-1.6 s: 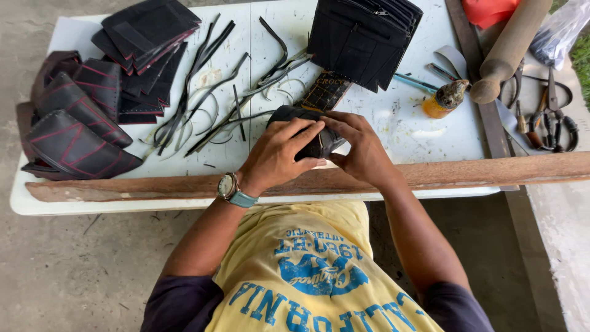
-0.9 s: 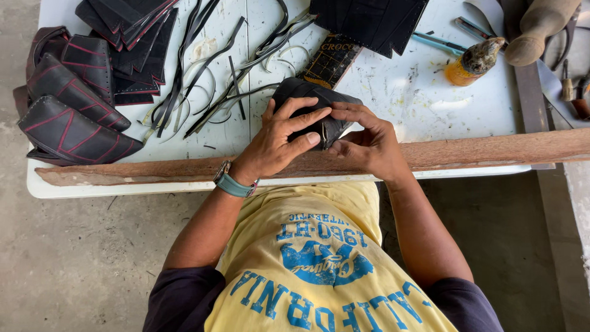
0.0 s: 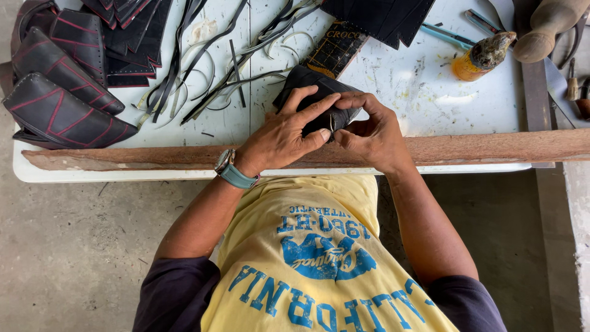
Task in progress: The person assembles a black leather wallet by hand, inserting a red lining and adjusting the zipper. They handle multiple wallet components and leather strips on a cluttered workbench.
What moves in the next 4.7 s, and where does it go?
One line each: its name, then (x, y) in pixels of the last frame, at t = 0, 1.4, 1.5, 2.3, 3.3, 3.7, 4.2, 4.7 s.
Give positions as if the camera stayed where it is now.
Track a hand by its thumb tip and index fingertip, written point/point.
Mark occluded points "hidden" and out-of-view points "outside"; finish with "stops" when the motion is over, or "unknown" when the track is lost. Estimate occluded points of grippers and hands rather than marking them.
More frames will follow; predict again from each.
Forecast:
black leather wallet with red lining: (318, 101) (322, 111) (323, 111) (324, 118) (316, 117) (318, 103) (320, 102) (319, 107)
left hand: (329, 137)/(334, 95) (331, 158)/(335, 106) (332, 160)/(335, 105) (331, 163)/(335, 109) (323, 121)/(328, 85) (321, 82)/(326, 57) (328, 86)/(326, 61) (321, 92)/(321, 53)
right hand: (339, 134)/(340, 106) (339, 156)/(341, 122) (340, 156)/(342, 122) (343, 156)/(345, 123) (351, 111)/(348, 101) (342, 79)/(343, 61) (339, 82)/(342, 68) (337, 86)/(337, 66)

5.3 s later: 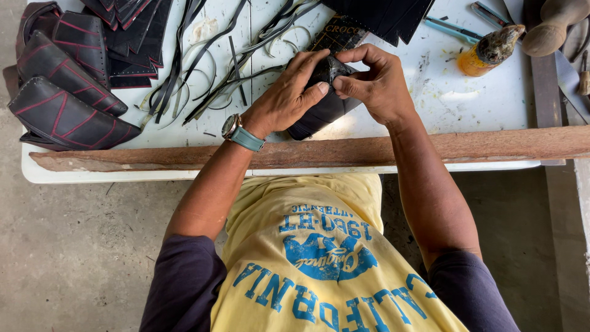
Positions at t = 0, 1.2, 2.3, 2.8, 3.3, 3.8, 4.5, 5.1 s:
black leather wallet with red lining: (321, 100) (319, 97) (309, 91) (309, 96) (321, 99) (325, 93) stops
left hand: (326, 85)/(325, 50) (326, 100)/(333, 66) (296, 128)/(254, 71) (324, 136)/(316, 84) (320, 122)/(329, 78) (339, 123)/(342, 81) stops
right hand: (336, 80)/(340, 60) (349, 93)/(346, 75) (327, 118)/(367, 17) (331, 130)/(333, 86) (345, 120)/(345, 95) (351, 119)/(357, 90) stops

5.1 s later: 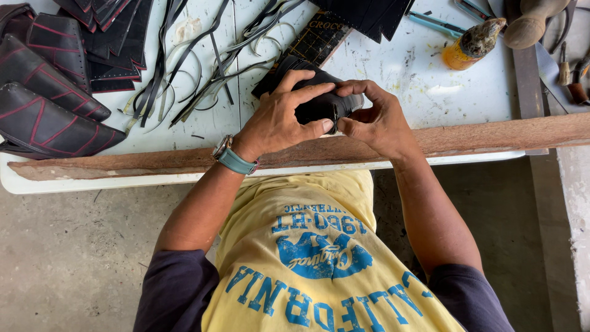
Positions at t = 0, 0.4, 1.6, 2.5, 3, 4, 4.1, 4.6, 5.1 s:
black leather wallet with red lining: (316, 98) (312, 89) (311, 91) (317, 95) (311, 107) (312, 114) (312, 113) (316, 104) (316, 113)
left hand: (329, 130)/(327, 88) (324, 119)/(320, 85) (322, 115)/(317, 83) (321, 115)/(314, 73) (316, 139)/(321, 95) (319, 158)/(323, 98) (318, 158)/(323, 98) (319, 157)/(324, 97) (319, 158)/(323, 103)
right hand: (340, 122)/(343, 94) (339, 114)/(343, 88) (335, 110)/(338, 87) (331, 110)/(335, 80) (333, 130)/(331, 107) (331, 157)/(334, 118) stops

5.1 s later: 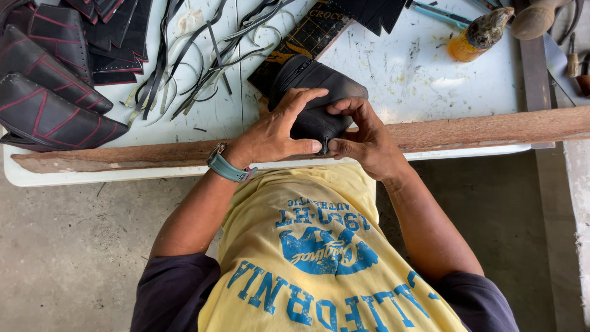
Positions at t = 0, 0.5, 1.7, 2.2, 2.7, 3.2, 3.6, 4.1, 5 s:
black leather wallet with red lining: (317, 101) (317, 95) (315, 96) (312, 86) (328, 109) (363, 90) (359, 90) (352, 84) (352, 84)
bundle of long leather strips: (168, 53) (168, 53) (168, 53) (168, 53) (168, 53) (154, 50) (157, 59) (140, 71) (163, 20)
left hand: (319, 148)/(324, 91) (318, 142)/(327, 83) (320, 111)/(322, 84) (273, 83)/(282, 77) (292, 137)/(290, 107) (165, 91)/(161, 86) (148, 78)/(138, 81) (135, 91)/(127, 93) (169, 11)/(158, 4)
right hand: (330, 147)/(336, 108) (326, 145)/(329, 108) (332, 104)/(335, 90) (333, 117)/(339, 75) (356, 153)/(358, 116) (350, 142)/(375, 99) (353, 143)/(378, 97) (270, 116)/(268, 89) (255, 145)/(250, 127)

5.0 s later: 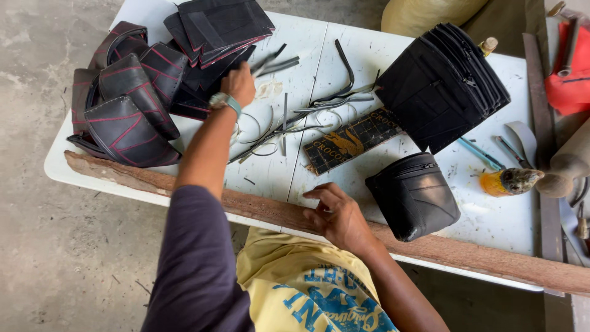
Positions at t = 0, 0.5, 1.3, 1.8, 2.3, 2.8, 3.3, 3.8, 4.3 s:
bundle of long leather strips: (247, 78) (235, 54) (205, 116) (223, 83) stops
tangle of thin leather offcuts: (300, 120) (300, 120) (300, 120) (297, 121) (306, 131) (313, 132) stops
left hand: (253, 73)/(246, 65) outside/(245, 4) (216, 45)/(216, 27) (258, 103)/(260, 93) (276, 121)/(279, 117) (265, 157)/(255, 145) (286, 131)/(284, 131) (302, 115)/(300, 110) (302, 171)/(299, 161)
right hand: (308, 213)/(308, 196) (317, 78)/(313, 41) (197, 195)/(204, 182) (247, 179)/(241, 162) (286, 176)/(279, 170) (304, 191)/(297, 176) (300, 198)/(298, 191) (318, 212)/(313, 210) (315, 167)/(315, 157)

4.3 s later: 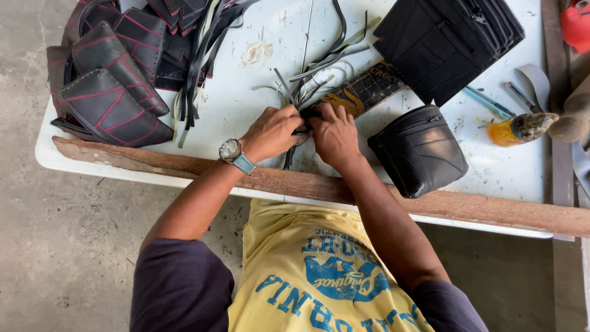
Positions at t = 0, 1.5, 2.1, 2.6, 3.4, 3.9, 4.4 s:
black leather wallet with red lining: (419, 151) (410, 121) (406, 155) (397, 159) (416, 148) (409, 143) (417, 147)
short narrow leather strip: hidden (527, 134) (390, 171) (396, 164) (407, 155) (408, 136) (418, 137)
left hand: (299, 137)/(295, 127) (353, 148)/(354, 148) (348, 157)/(351, 161) (362, 170)/(363, 151) (378, 138)/(396, 118) (395, 139)/(393, 130) (398, 137)/(388, 136)
right hand: (312, 130)/(311, 120) (495, 157)/(495, 154) (437, 184)/(432, 177) (419, 168)/(410, 152) (443, 165)/(433, 156) (423, 145)/(425, 136) (437, 162)/(454, 125)

